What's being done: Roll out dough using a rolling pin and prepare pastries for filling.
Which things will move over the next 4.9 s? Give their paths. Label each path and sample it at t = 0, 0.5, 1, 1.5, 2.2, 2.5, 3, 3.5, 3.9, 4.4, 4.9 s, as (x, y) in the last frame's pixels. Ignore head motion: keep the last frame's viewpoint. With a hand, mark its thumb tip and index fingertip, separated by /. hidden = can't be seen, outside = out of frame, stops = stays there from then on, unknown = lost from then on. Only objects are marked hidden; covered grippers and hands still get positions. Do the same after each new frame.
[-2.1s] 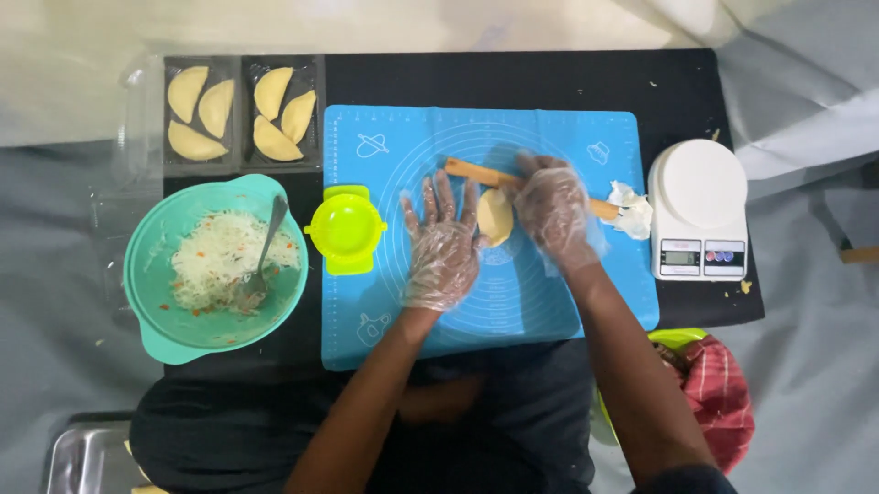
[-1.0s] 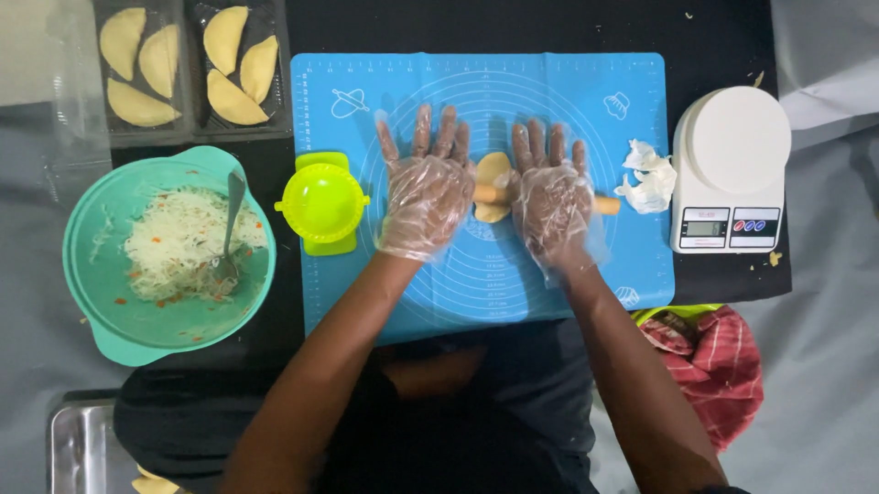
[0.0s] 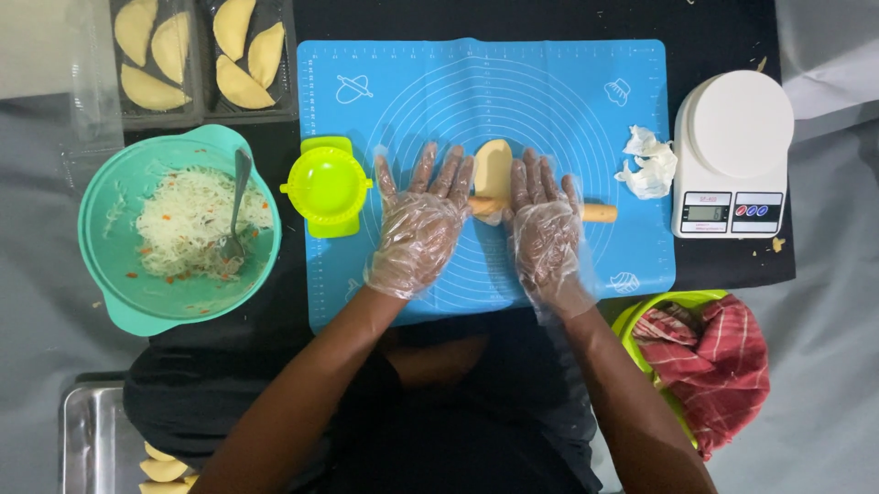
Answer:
wooden rolling pin: (508, 207) (506, 217) (520, 226) (533, 271) (626, 174) (620, 162) stops
flattened piece of dough: (492, 180) (492, 180) (492, 180) (492, 180) (492, 180) (492, 180) (492, 180) (499, 170) (497, 174) (514, 149) (513, 177)
left hand: (470, 207)/(472, 160) (464, 224)/(473, 179) (500, 176)/(500, 133) (476, 151)/(482, 124) (485, 65)/(466, 34) (470, 56)/(460, 52) (464, 53)/(450, 36) (492, 126)/(476, 121) (478, 182)/(474, 121) (509, 163)/(506, 143) (453, 228)/(472, 179)
right hand: (503, 210)/(516, 160) (504, 227)/(510, 175) (515, 252)/(510, 192) (534, 283)/(528, 252) (621, 157)/(640, 127) (647, 56)/(658, 47) (655, 38)/(661, 44) (505, 143)/(510, 119) (499, 142)/(494, 115) (519, 138)/(518, 122) (559, 236)/(559, 211)

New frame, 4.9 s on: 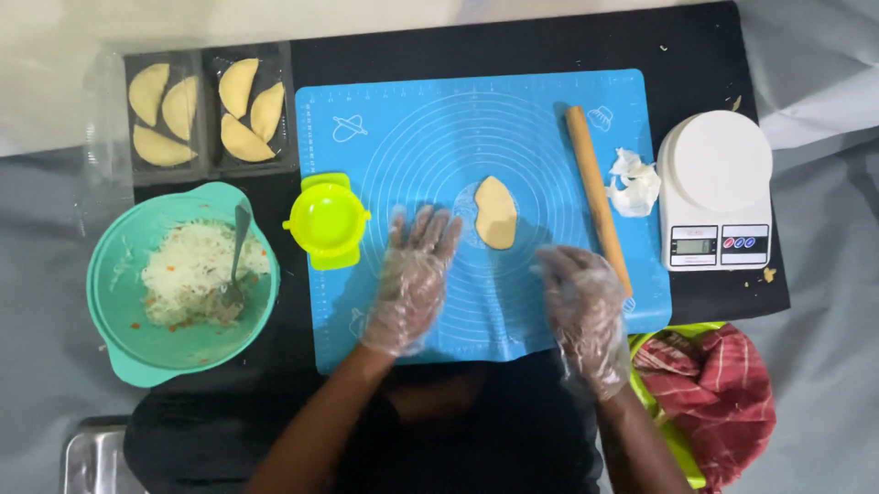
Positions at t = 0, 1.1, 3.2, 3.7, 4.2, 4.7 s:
wooden rolling pin: (599, 203) (521, 254) (544, 252) (520, 243) (485, 238) (461, 231)
left hand: (443, 267)/(459, 220) (555, 174)/(559, 114) (536, 173)/(591, 183) (551, 323)/(535, 249) (498, 306)/(501, 246) (463, 295)/(461, 240)
right hand: (545, 272)/(544, 248) (513, 275)/(534, 241) (564, 292)/(561, 258) (517, 197)/(515, 163) (448, 178)/(440, 131) (420, 168)/(415, 112)

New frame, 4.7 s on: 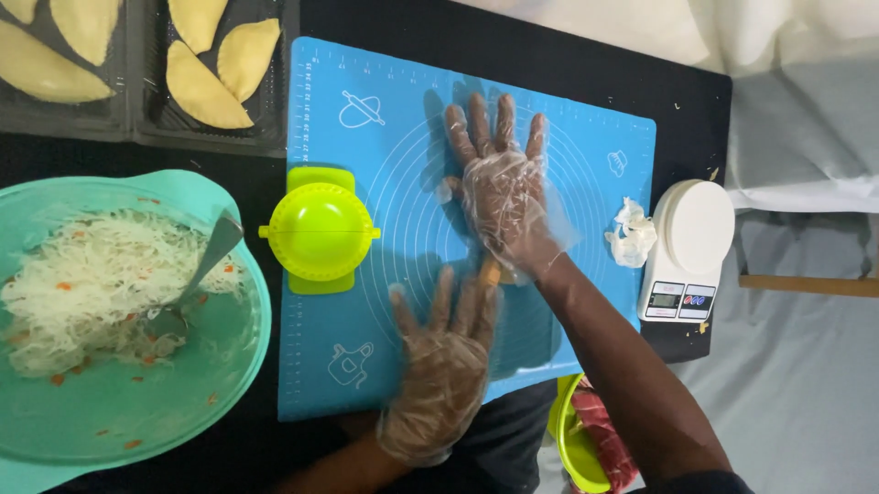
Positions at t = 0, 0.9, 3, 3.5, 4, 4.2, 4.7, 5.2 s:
wooden rolling pin: (492, 268) (540, 293) (465, 319) (517, 338) (497, 311) (509, 312) (527, 316) (558, 320)
left hand: (485, 341)/(498, 283) (509, 345)/(521, 307) (454, 359)/(441, 299) (515, 368)/(519, 337) (522, 280)/(533, 246) (586, 262)/(597, 219) (605, 273)/(629, 228) (654, 274)/(689, 230)
right hand: (441, 176)/(451, 108) (547, 184)/(573, 132) (488, 225)/(497, 160) (541, 439)/(535, 364) (470, 374)/(505, 313) (463, 357)/(495, 293) (491, 353)/(531, 307) (541, 356)/(574, 317)

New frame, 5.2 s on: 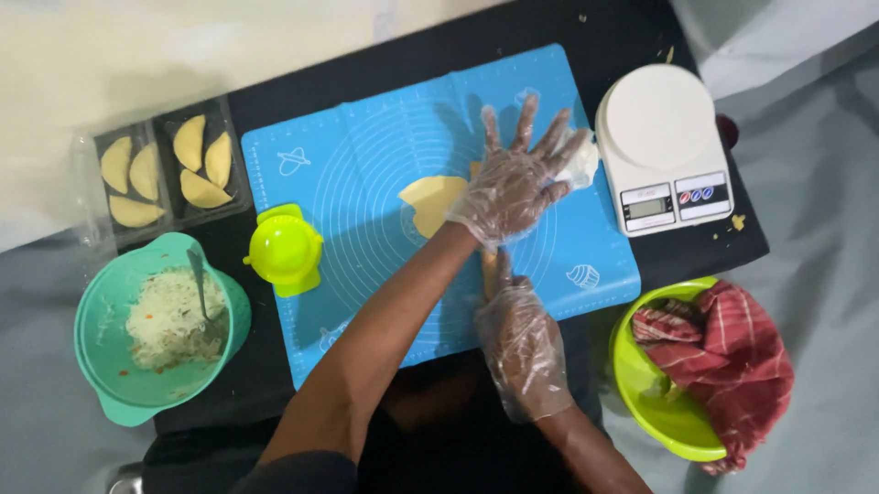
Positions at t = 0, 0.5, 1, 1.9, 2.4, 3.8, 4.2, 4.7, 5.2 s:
wooden rolling pin: (488, 257) (448, 260) (494, 254) (490, 235) (514, 232) (481, 216) (478, 237) (476, 279) (473, 256)
left hand: (565, 182)/(579, 127) (483, 185)/(484, 130) (561, 175)/(556, 120) (519, 146)/(509, 89) (437, 109)/(432, 63) (439, 169)/(418, 114) (414, 207)/(403, 156) (413, 249)/(395, 200) (462, 183)/(454, 134)
right hand: (493, 296)/(506, 251) (449, 308)/(466, 274) (511, 297)/(509, 262) (516, 260)/(515, 228) (519, 249)/(530, 226) (476, 200)/(487, 214) (464, 226)/(480, 230) (467, 276)/(480, 265) (473, 244)/(489, 263)

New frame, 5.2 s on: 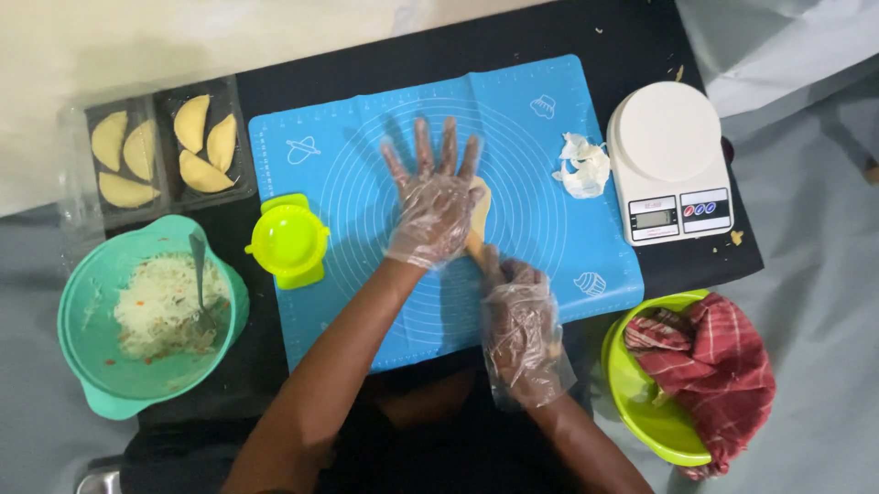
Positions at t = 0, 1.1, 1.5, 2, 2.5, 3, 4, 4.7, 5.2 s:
wooden rolling pin: (486, 261) (501, 266) (472, 277) (437, 278) (419, 268) (411, 253) (431, 239) (379, 244) (465, 222)
left hand: (481, 187)/(475, 136) (466, 346)/(470, 322) (490, 370)/(446, 307) (462, 348)/(421, 284) (455, 322)/(433, 312) (422, 303)/(399, 269) (420, 286)/(412, 257) (377, 269)/(378, 231) (431, 223)/(418, 206)
right hand: (488, 248)/(500, 268) (534, 283)/(531, 267) (496, 254)/(504, 237) (391, 221)/(378, 169) (329, 227)/(335, 158) (401, 201)/(393, 148) (414, 194)/(418, 138) (357, 265)/(324, 179) (491, 199)/(498, 194)

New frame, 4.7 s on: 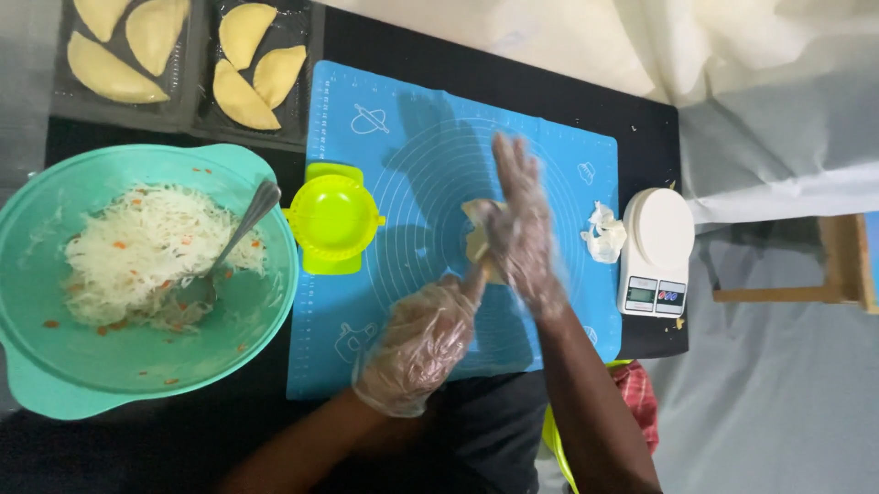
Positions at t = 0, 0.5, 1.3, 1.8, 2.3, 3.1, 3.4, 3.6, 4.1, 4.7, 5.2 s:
wooden rolling pin: (485, 263) (506, 254) (518, 207) (513, 190) (507, 219) (495, 252) (489, 261) (490, 266) (492, 281) (483, 314) (504, 308)
left hand: (446, 284)/(474, 247) (501, 251)/(487, 228) (535, 145)/(519, 87) (514, 120)/(516, 59) (512, 181)/(499, 124) (486, 253)/(490, 203) (474, 271)/(477, 220) (469, 280)/(472, 228) (467, 302)/(466, 249) (428, 311)/(444, 296) (470, 374)/(469, 342)
right hand: (460, 280)/(477, 182) (520, 238)/(521, 234) (520, 160)/(555, 118) (535, 130)/(566, 89) (526, 189)/(568, 156) (507, 264)/(527, 226) (515, 289)/(516, 244) (512, 295)/(517, 250) (513, 320)/(520, 268) (521, 349)/(513, 313) (544, 272)/(541, 246)

